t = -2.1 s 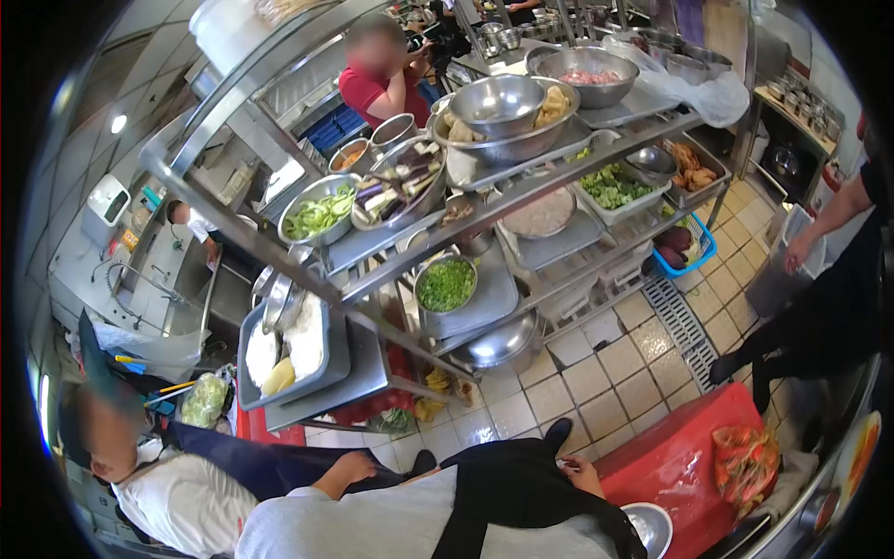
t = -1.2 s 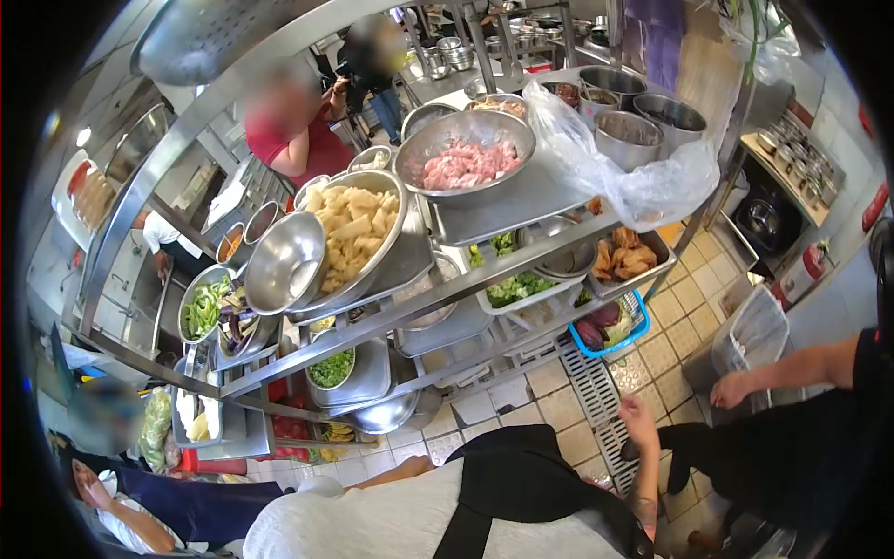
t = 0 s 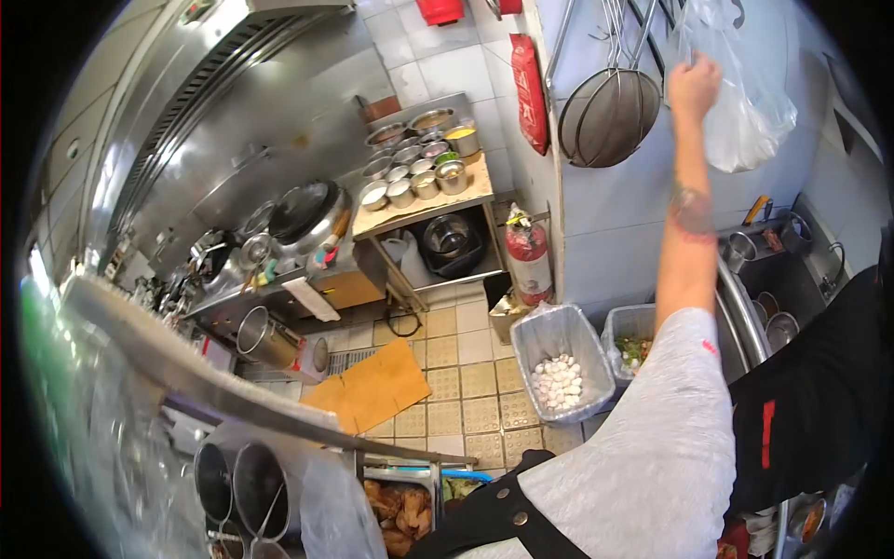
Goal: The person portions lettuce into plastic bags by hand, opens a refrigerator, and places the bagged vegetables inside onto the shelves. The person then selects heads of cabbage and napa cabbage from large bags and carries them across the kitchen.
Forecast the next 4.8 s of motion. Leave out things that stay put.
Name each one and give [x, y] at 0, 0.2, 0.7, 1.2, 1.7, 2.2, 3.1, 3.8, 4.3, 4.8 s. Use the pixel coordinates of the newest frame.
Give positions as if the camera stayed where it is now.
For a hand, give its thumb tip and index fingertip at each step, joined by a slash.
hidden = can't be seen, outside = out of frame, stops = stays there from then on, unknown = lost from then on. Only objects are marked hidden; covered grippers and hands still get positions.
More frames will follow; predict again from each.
translucent plastic bags with blue print: hidden hidden hidden hidden hidden [472, 210] [409, 323] [452, 402] [455, 435] [449, 436]
left hand: [407, 505]/[399, 494] [413, 481]/[405, 469] [424, 479]/[414, 466] [429, 492]/[418, 476] [458, 453]/[449, 420] [424, 317]/[451, 284] [390, 351]/[388, 343] [422, 419]/[425, 403] [435, 443]/[435, 430] [428, 451]/[430, 426]
right hand: [687, 61]/[693, 52] [738, 84]/[742, 78] [724, 85]/[729, 78] [732, 54]/[733, 54] [747, 38]/[753, 43] [503, 287]/[494, 278] [721, 76]/[728, 68] [716, 77]/[716, 76] [724, 45]/[736, 50] [734, 27]/[742, 34]

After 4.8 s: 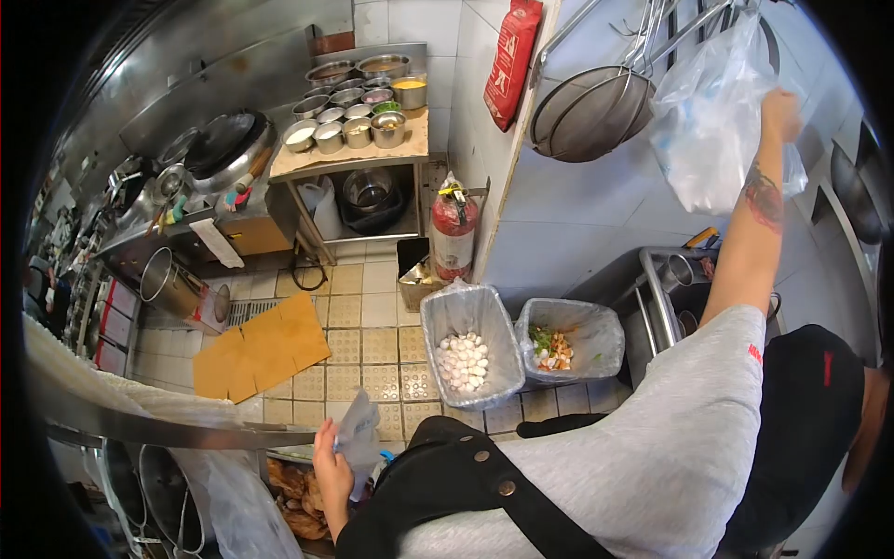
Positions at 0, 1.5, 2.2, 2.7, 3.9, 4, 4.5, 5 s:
translucent plastic bags with blue print: [358, 440] [328, 370] [311, 351] [295, 354] [353, 512] [354, 537] outside outside
left hand: [336, 456]/[336, 428] [335, 377]/[329, 366] [262, 354]/[274, 342] [264, 361]/[274, 350] [357, 508]/[364, 505] [361, 535]/[367, 530] outside outside
right hand: [770, 87]/[774, 95] [359, 351]/[363, 344] [470, 292]/[478, 287] [363, 370]/[352, 342] [364, 507]/[368, 505] [383, 549]/[376, 545] outside outside

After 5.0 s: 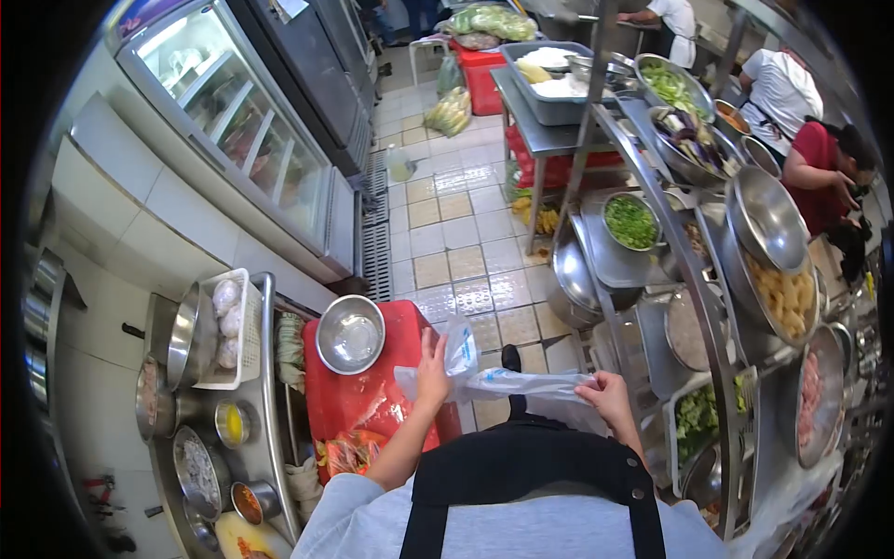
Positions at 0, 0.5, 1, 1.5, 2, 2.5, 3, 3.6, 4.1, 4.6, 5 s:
translucent plastic bags with blue print: [489, 380] [484, 253] [426, 156] [428, 86] [413, 58] [433, 38] [455, 17] [484, 14] [462, 8] stops
left hand: [443, 368]/[445, 339] [433, 315]/[434, 303] [407, 171]/[411, 155] [420, 86]/[423, 88] [389, 72]/[391, 76] [408, 43]/[407, 44] [452, 20]/[450, 18] [465, 12]/[464, 13] [456, 5]/[455, 6] [480, 6]/[487, 3] [484, 9]/[490, 5]
right hand: [576, 390]/[584, 390] [497, 218]/[495, 217] [440, 146]/[444, 144] [420, 74]/[425, 72] [438, 40]/[433, 41] [464, 34]/[463, 35] [461, 11]/[462, 16] [473, 5]/[477, 8] [493, 10]/[495, 8] [498, 11]/[494, 9] [504, 8]/[503, 8]

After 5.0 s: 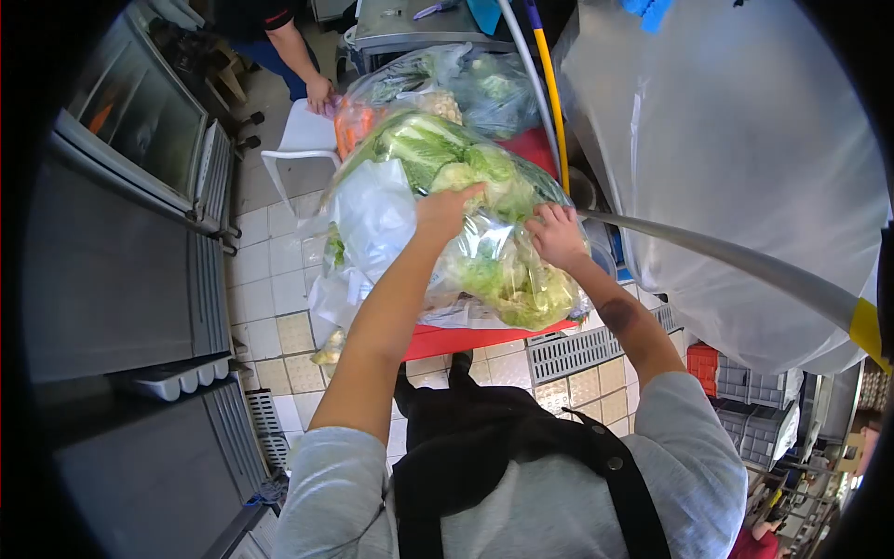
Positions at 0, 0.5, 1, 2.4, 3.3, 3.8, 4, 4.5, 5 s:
translucent plastic bags with blue print: [374, 224] [419, 239] [434, 246] [367, 331] [389, 349] [407, 342] [415, 338] [436, 333] [423, 392]
large clear bag of lettuce and cabbage: [461, 217] [465, 215] [482, 215] [468, 216] stops
head of lettuce: hidden hidden hidden hidden hidden [543, 241] [555, 229] [497, 323] [438, 360]
left hand: [456, 210]/[484, 186] [492, 208]/[486, 181] [473, 181]/[470, 170] [304, 332]/[298, 320] [323, 383]/[322, 365] [375, 388]/[347, 310] [381, 367]/[363, 303] [436, 320]/[457, 307] [380, 447]/[381, 378]
right hand: [535, 237]/[532, 228] [533, 257]/[544, 246] [588, 333]/[595, 331] [402, 281]/[390, 284] [498, 256]/[510, 217] [539, 266]/[535, 217] [565, 244]/[560, 197] [511, 284]/[483, 286] [442, 333]/[445, 346]

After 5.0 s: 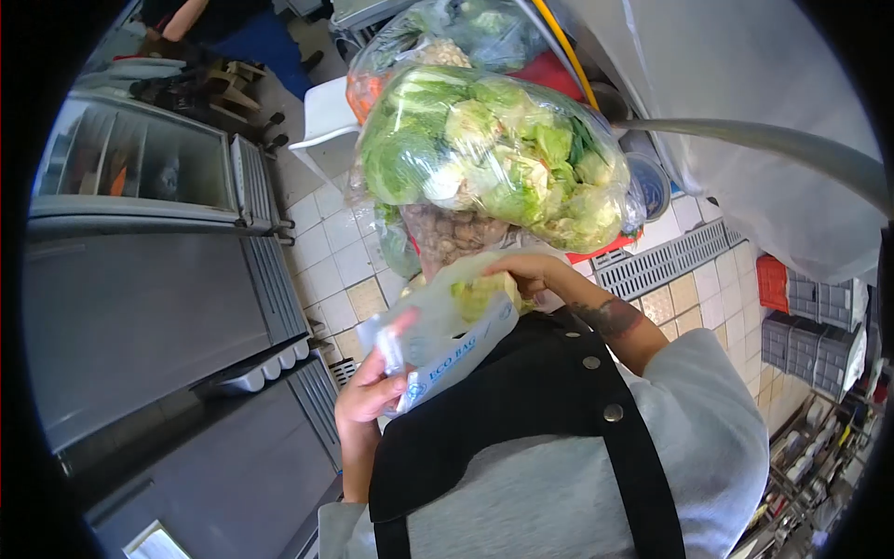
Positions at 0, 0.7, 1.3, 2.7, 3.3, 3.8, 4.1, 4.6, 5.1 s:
translucent plastic bags with blue print: [447, 321] [474, 304] [480, 277] [496, 298] [498, 292] [498, 295] [478, 282] [477, 300] [463, 314]
head of lettuce: [485, 293] [482, 287] [506, 253] [504, 267] [499, 271] [504, 279] [511, 251] stops
head of lettuce: hidden [521, 189] [521, 189] [509, 184] [522, 180] [574, 164] [520, 180] [469, 304] [453, 294]
left hand: [408, 377]/[409, 314] [484, 326]/[473, 275] [475, 287]/[457, 249] [490, 301]/[481, 257] [509, 295]/[485, 261] [489, 292]/[450, 262] [453, 259]/[432, 228] [460, 320]/[442, 265] [400, 338]/[426, 300]
right hand: [483, 266]/[491, 278] [561, 166]/[563, 163] [578, 203]/[587, 175] [513, 176]/[517, 147] [530, 189]/[543, 152] [601, 174]/[601, 143] [551, 184]/[538, 150] [465, 301]/[446, 297] [490, 272]/[473, 259]

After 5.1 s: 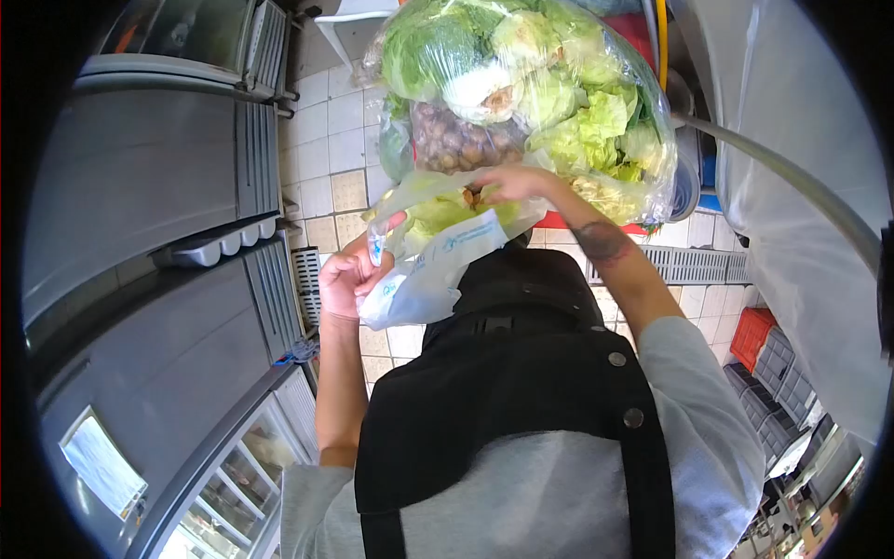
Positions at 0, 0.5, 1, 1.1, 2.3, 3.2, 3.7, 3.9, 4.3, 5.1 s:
translucent plastic bags with blue print: [440, 245] [475, 222] [478, 228] [474, 226] [491, 229] [468, 239] [454, 230] [452, 226] [459, 235] [497, 223]
head of lettuce: [436, 218] [450, 207] [466, 204] [462, 202] [467, 206] [466, 223] [457, 214] [458, 217] [448, 206] [461, 216]
head of lettuce: [573, 143] [573, 143] [565, 143] [566, 145] [627, 146] [526, 224] [523, 209] [528, 213] [505, 204] [543, 201]
left hand: [352, 258]/[400, 217] [421, 200]/[419, 167] [454, 214]/[436, 186] [436, 216]/[408, 196] [459, 230]/[449, 185] [422, 243]/[430, 242] [372, 233]/[374, 219] [378, 248]/[377, 251] [383, 216]/[393, 204] [441, 275]/[434, 210]
right hand: [487, 206]/[473, 184] [561, 191]/[554, 166] [551, 161]/[569, 111] [562, 155]/[561, 120] [664, 145]/[640, 121] [544, 243]/[545, 194] [539, 212]/[547, 187] [564, 244]/[564, 217] [530, 228]/[519, 202] [598, 159]/[589, 158]

